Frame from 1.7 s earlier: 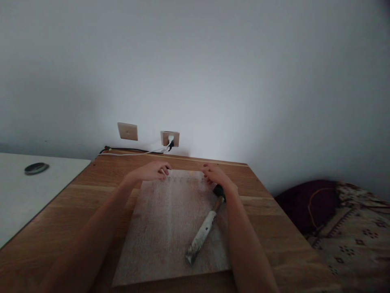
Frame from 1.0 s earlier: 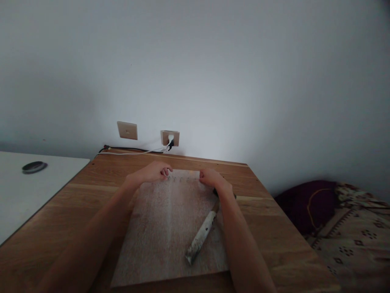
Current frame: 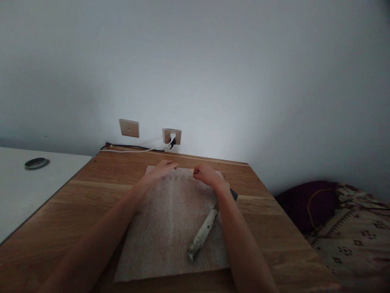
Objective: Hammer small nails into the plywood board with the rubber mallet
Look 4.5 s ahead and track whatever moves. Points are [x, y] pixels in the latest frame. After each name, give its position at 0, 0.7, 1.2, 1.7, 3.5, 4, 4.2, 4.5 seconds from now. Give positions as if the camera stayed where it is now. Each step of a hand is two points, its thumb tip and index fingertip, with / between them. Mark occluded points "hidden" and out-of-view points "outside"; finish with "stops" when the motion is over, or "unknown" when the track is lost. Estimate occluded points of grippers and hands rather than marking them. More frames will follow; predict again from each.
rubber mallet with white handle: [212, 216] [212, 216] [212, 216] [212, 216] [212, 216] [123, 208] [132, 210] [171, 213]
plywood board: [183, 209] [183, 209] [183, 209] [183, 209] [150, 211] [103, 205] [112, 207] [144, 211]
bunch of small nails: hidden hidden [169, 170] hidden [158, 194] [112, 190] [119, 191] [149, 196]
left hand: [178, 165]/[176, 170] [179, 175]/[176, 178] [176, 160]/[171, 163] unknown
right hand: [195, 176]/[193, 177] [186, 175]/[185, 176] [183, 175]/[182, 178] [182, 166]/[174, 167] [207, 253]/[202, 230] [151, 257]/[151, 229] [159, 258]/[157, 232] [198, 242]/[194, 229]

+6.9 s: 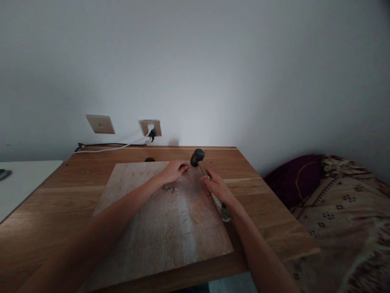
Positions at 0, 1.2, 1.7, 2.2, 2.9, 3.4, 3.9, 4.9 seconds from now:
rubber mallet with white handle: [208, 182] [212, 189] [209, 191] stops
left hand: [187, 167]/[189, 170] [186, 172]/[190, 165] [185, 172]/[189, 162] [185, 173]/[189, 163] [185, 172]/[189, 166] [174, 191]/[174, 190] [175, 182]/[179, 181] [175, 172]/[180, 172]

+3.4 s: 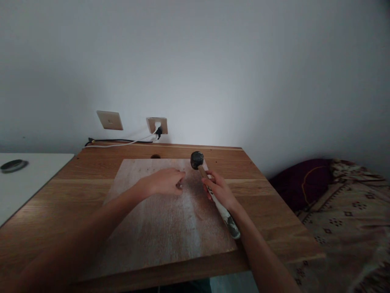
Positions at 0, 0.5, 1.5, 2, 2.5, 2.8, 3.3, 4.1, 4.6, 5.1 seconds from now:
rubber mallet with white handle: [211, 191] [213, 190] [211, 190] [209, 185] [200, 189] [199, 189] [199, 192] [198, 192] [199, 191] [198, 188]
left hand: [179, 188]/[180, 187] [180, 179]/[184, 179] [180, 169]/[185, 170] [182, 168]/[188, 165] [182, 169]/[186, 160] [183, 169]/[186, 160] [178, 167]/[182, 159] [170, 173]/[173, 175] [173, 168]/[176, 168] [174, 169]/[177, 167]
right hand: [201, 178]/[202, 176] [204, 176]/[204, 174] [202, 178]/[203, 175] [198, 171]/[198, 170] [192, 176]/[193, 173] [190, 177]/[191, 173] [189, 179]/[190, 175] [189, 180]/[190, 175] [191, 179]/[191, 175] [188, 176]/[189, 173]

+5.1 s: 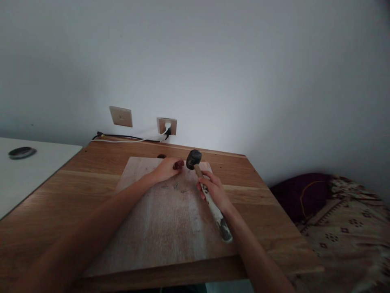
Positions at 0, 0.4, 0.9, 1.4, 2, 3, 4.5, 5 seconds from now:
rubber mallet with white handle: [206, 191] [198, 196] [196, 198] [198, 196] [196, 195] [188, 195] [186, 192] [179, 194]
left hand: [181, 171]/[183, 168] [177, 170]/[181, 162] [162, 177]/[165, 178] [173, 169]/[176, 168] [173, 170]/[177, 165] [172, 171]/[177, 162] [166, 170]/[169, 167] [164, 170]/[170, 160]
right hand: [197, 179]/[196, 176] [189, 182]/[189, 179] [186, 184]/[187, 181] [190, 183]/[190, 179] [186, 180]/[184, 176] [179, 183]/[180, 178] [177, 179]/[178, 176] [171, 181]/[172, 177]

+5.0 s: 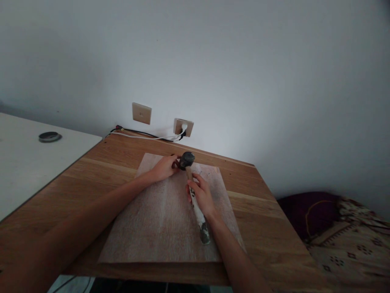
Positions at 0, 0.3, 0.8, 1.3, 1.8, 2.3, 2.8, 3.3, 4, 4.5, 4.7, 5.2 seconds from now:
rubber mallet with white handle: [193, 194] [192, 194] [209, 190] [208, 191] [207, 191] [205, 192] [191, 188] [186, 193] [186, 194] [210, 185] [207, 186] [206, 187]
left hand: [177, 169]/[183, 160] [178, 169]/[183, 160] [185, 182]/[189, 180] [188, 187]/[190, 193] [178, 169]/[180, 171] [172, 168]/[173, 168] [172, 168]/[177, 162] [172, 168]/[178, 158] [172, 169]/[178, 160] [187, 189]/[188, 196] [187, 191]/[187, 197] [170, 164]/[174, 164]
right hand: [187, 180]/[187, 177] [186, 181]/[186, 177] [206, 175]/[206, 174] [205, 175]/[204, 174] [204, 176]/[203, 174] [202, 177]/[201, 175] [186, 174]/[186, 172] [181, 179]/[181, 176] [180, 180]/[180, 177] [211, 171]/[212, 172] [208, 172]/[209, 172] [206, 171]/[206, 172]

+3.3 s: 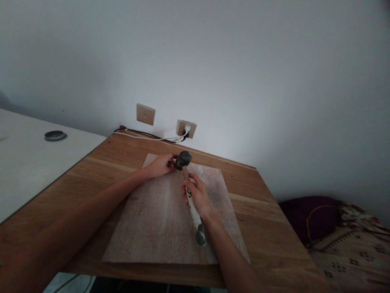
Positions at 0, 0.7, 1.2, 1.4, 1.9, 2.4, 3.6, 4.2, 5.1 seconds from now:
rubber mallet with white handle: [190, 195] [189, 195] [214, 187] [210, 188] [209, 189] [208, 190] [182, 194] [181, 194] [223, 185]
left hand: [175, 169]/[181, 159] [175, 170]/[180, 161] [190, 191]/[191, 197] [190, 192]/[189, 198] [173, 165]/[177, 165] [170, 167]/[171, 167] [170, 169]/[173, 161] [170, 168]/[173, 161] unknown
right hand: [184, 181]/[184, 177] [184, 181]/[183, 178] [215, 174]/[215, 174] [212, 174]/[212, 174] [209, 173]/[209, 174] [208, 174]/[207, 174] [175, 180]/[175, 176] [175, 180]/[175, 176] [228, 175]/[230, 175]

